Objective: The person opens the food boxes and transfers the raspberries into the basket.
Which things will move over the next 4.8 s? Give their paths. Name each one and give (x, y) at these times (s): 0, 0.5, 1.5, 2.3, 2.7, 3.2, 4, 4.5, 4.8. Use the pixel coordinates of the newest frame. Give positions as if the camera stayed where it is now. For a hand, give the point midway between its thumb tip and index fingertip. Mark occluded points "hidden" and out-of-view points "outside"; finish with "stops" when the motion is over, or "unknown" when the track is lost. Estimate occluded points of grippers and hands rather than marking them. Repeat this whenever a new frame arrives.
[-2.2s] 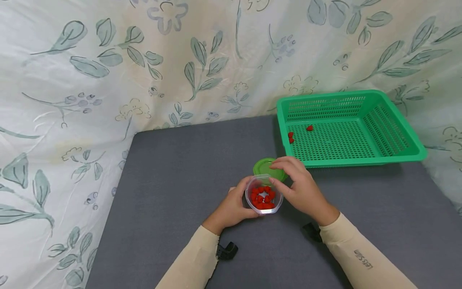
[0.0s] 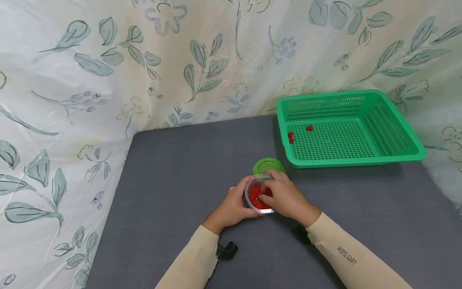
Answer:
red raspberry: hidden hidden (259, 189) (260, 184) (262, 178) (270, 170) (283, 160) (295, 152) (297, 150)
right hand: (264, 197) (263, 195) (263, 191) (264, 187) (266, 183) (274, 174) (288, 162) (299, 154) (301, 152)

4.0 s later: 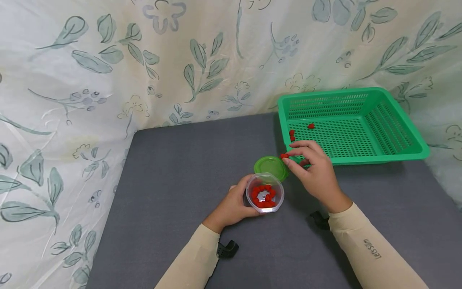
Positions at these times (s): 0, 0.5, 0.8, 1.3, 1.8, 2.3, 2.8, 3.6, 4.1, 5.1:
red raspberry: (284, 156) (296, 148) (299, 147) (339, 119) stops
right hand: (289, 160) (300, 152) (303, 150) (303, 149) (302, 152) (293, 160) (283, 168) (266, 187) (261, 192) (267, 194)

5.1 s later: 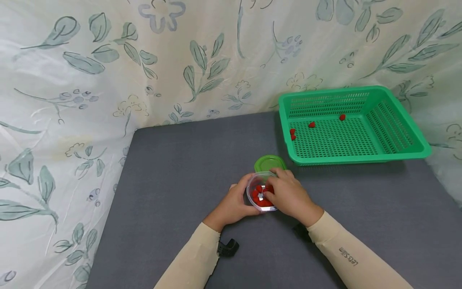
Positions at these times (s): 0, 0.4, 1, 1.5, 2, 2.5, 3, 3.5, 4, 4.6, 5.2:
red raspberry: hidden hidden hidden hidden (263, 183) (263, 179) (268, 171) (273, 166) (279, 161) (294, 150) (307, 144)
right hand: (268, 192) (267, 195) (266, 194) (266, 189) (268, 184) (268, 180) (273, 174) (278, 169) (285, 163) (300, 152) (313, 145)

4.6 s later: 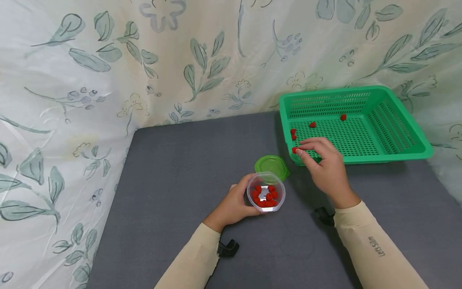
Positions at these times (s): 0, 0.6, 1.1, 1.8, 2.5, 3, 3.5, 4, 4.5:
red raspberry: (295, 150) (308, 144) (299, 155) hidden hidden hidden hidden hidden hidden
right hand: (301, 152) (314, 145) (315, 145) (300, 153) (278, 171) (269, 185) (271, 197) stops

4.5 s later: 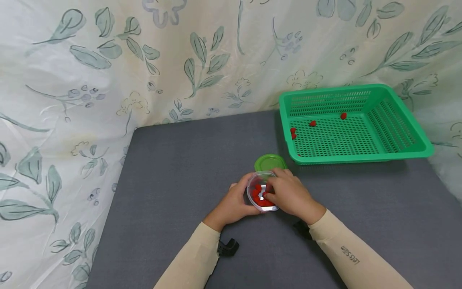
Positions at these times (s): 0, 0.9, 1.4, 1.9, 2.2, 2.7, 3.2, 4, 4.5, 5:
red raspberry: hidden (262, 179) (269, 167) (280, 157) (292, 150) (304, 144) (301, 150) hidden hidden hidden
right hand: (269, 197) (265, 182) (273, 172) (284, 162) (297, 153) (308, 147) (309, 146) (299, 152) (283, 163) (270, 175)

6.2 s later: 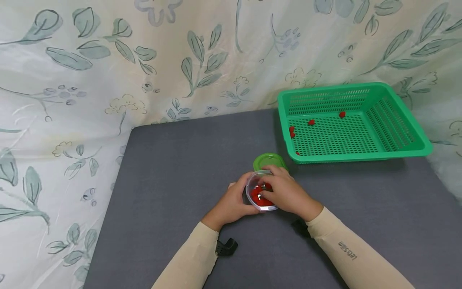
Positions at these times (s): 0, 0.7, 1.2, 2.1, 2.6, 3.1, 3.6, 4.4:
red raspberry: hidden (260, 189) (260, 185) (265, 170) (275, 161) (289, 150) (301, 145) hidden
right hand: (262, 191) (264, 194) (263, 188) (268, 176) (278, 166) (293, 155) (304, 149) (301, 151)

